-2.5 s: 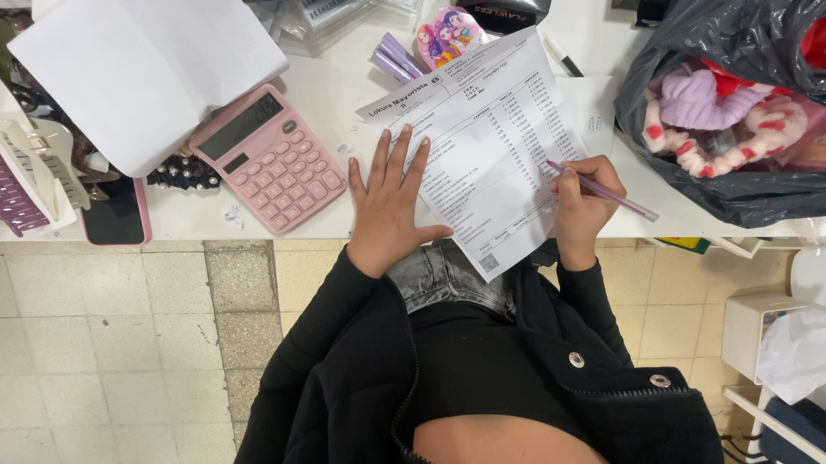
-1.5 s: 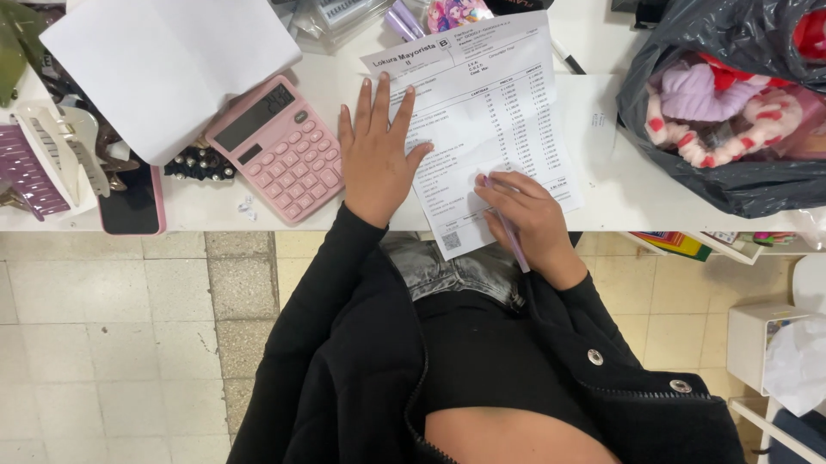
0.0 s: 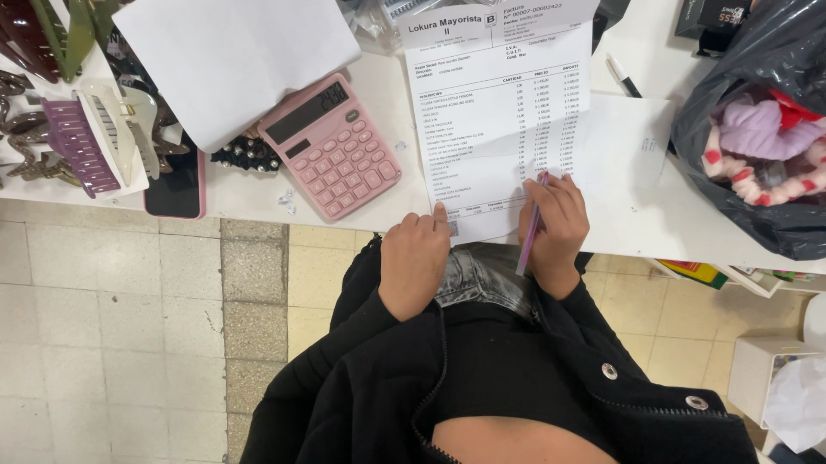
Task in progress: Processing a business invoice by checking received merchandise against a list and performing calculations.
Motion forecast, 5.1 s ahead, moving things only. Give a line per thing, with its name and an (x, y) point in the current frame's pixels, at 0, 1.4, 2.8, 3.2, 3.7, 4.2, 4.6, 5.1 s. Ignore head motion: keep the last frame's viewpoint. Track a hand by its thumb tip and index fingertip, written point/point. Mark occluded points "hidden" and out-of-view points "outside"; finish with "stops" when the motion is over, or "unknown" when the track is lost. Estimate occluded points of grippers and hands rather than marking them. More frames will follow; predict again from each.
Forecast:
left hand: (450, 233)/(439, 204) (452, 221)/(440, 187) (451, 224)/(426, 179) (464, 221)/(439, 166) (470, 208)/(448, 166) stops
right hand: (532, 194)/(529, 182) (534, 199)/(528, 183) (535, 198)/(528, 182) (534, 200)/(528, 182) (529, 193)/(528, 182) (529, 190)/(528, 181) (528, 190)/(527, 180) (519, 184)/(516, 168)

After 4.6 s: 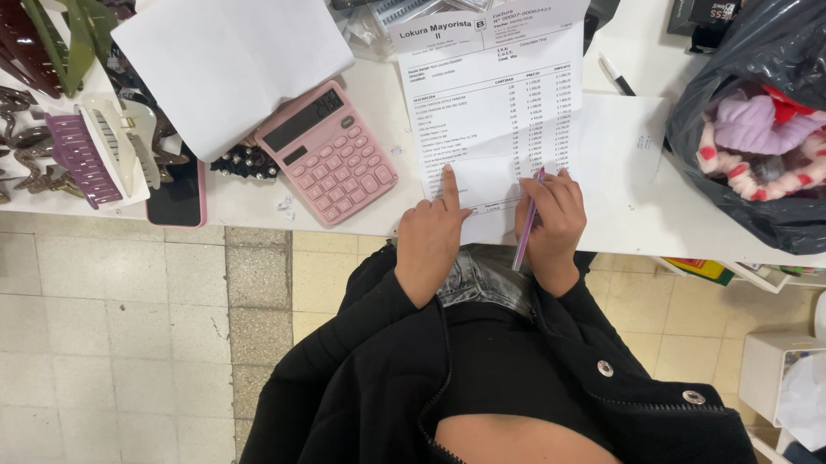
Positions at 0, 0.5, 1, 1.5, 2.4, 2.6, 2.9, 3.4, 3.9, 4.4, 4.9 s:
purple pen: (528, 220) (532, 221) (545, 206) (508, 204) (490, 202) (490, 201) (493, 201) (505, 200) (524, 198) (535, 197) (535, 197)
left hand: (469, 212)/(445, 168) (468, 213)/(452, 168) (470, 216)/(453, 171) (459, 216)/(452, 171) (448, 221)/(449, 171) (449, 220)/(449, 171) (450, 219)/(449, 170) (452, 217)/(449, 170) (468, 216)/(450, 170) stops
right hand: (526, 190)/(524, 181) (515, 184)/(512, 168) (534, 177)/(535, 183) (486, 182)/(488, 183) (466, 181)/(469, 181) (467, 180)/(468, 182) (471, 179)/(473, 181) (484, 176)/(485, 179) (505, 172)/(507, 179) (518, 170)/(519, 179) (520, 170)/(519, 179)

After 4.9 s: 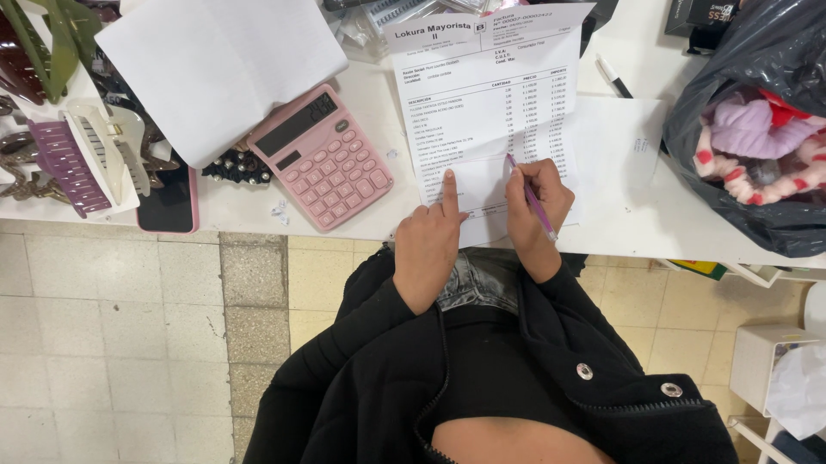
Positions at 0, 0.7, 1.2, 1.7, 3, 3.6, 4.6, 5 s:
purple pen: (532, 197) (531, 198) (528, 196) (498, 194) (578, 162) hidden hidden hidden
left hand: (465, 216)/(445, 171) (465, 216)/(447, 172) (463, 217)/(445, 171) (452, 215)/(446, 176) (443, 245)/(443, 206) (492, 252)/(504, 218) (802, 398)/outside outside
right hand: (516, 170)/(516, 179) (515, 169)/(517, 179) (516, 170)/(515, 156) (473, 205)/(493, 162) (609, 144)/(623, 141) (589, 181)/(625, 151) outside outside

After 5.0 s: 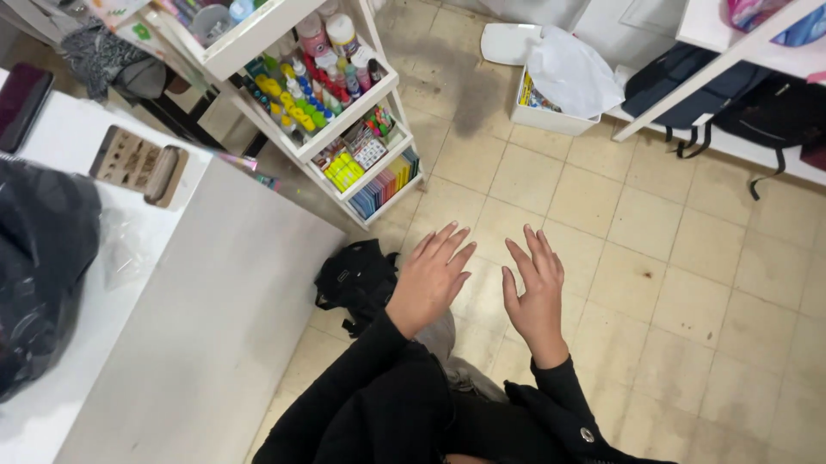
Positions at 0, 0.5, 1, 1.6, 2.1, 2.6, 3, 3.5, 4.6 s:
left hand: (466, 276)/(472, 246) (467, 77)/(465, 43) (418, 5)/outside outside outside (229, 2)/(204, 17) (154, 18)/(129, 34) (13, 27)/outside (166, 333)/(173, 340)
right hand: (504, 270)/(506, 242) (506, 83)/(512, 45) (443, 2)/outside outside outside outside outside outside (76, 291)/(61, 319)

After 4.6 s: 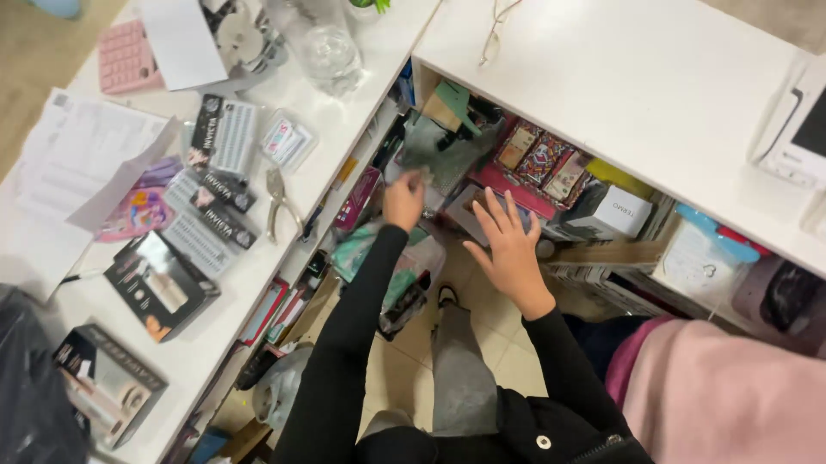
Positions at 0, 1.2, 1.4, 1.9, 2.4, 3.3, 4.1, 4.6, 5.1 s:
clear plastic ruler: hidden hidden hidden (412, 242) outside outside outside outside outside
left hand: (422, 182)/(418, 174) (403, 119)/(400, 118) (399, 142)/(396, 141) (401, 298)/(405, 290) outside outside outside outside outside
right hand: (468, 245)/(478, 205) (451, 67)/(442, 66) (451, 61)/(443, 57) (421, 205)/(412, 196) outside outside outside outside outside

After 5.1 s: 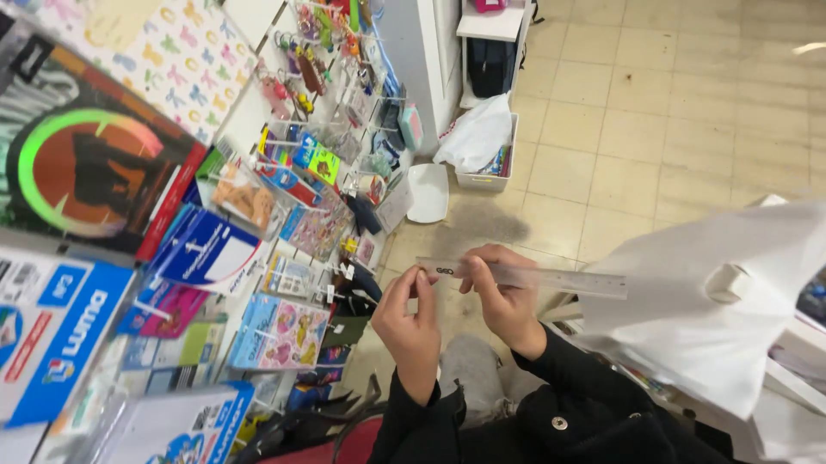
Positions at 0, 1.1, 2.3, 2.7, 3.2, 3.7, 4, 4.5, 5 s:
clear plastic ruler: (523, 276) outside outside outside outside outside outside outside outside
left hand: (422, 271)/(421, 263) (679, 439)/(670, 436) outside outside outside outside outside outside outside
right hand: (475, 257)/(465, 260) outside outside outside outside outside outside outside outside

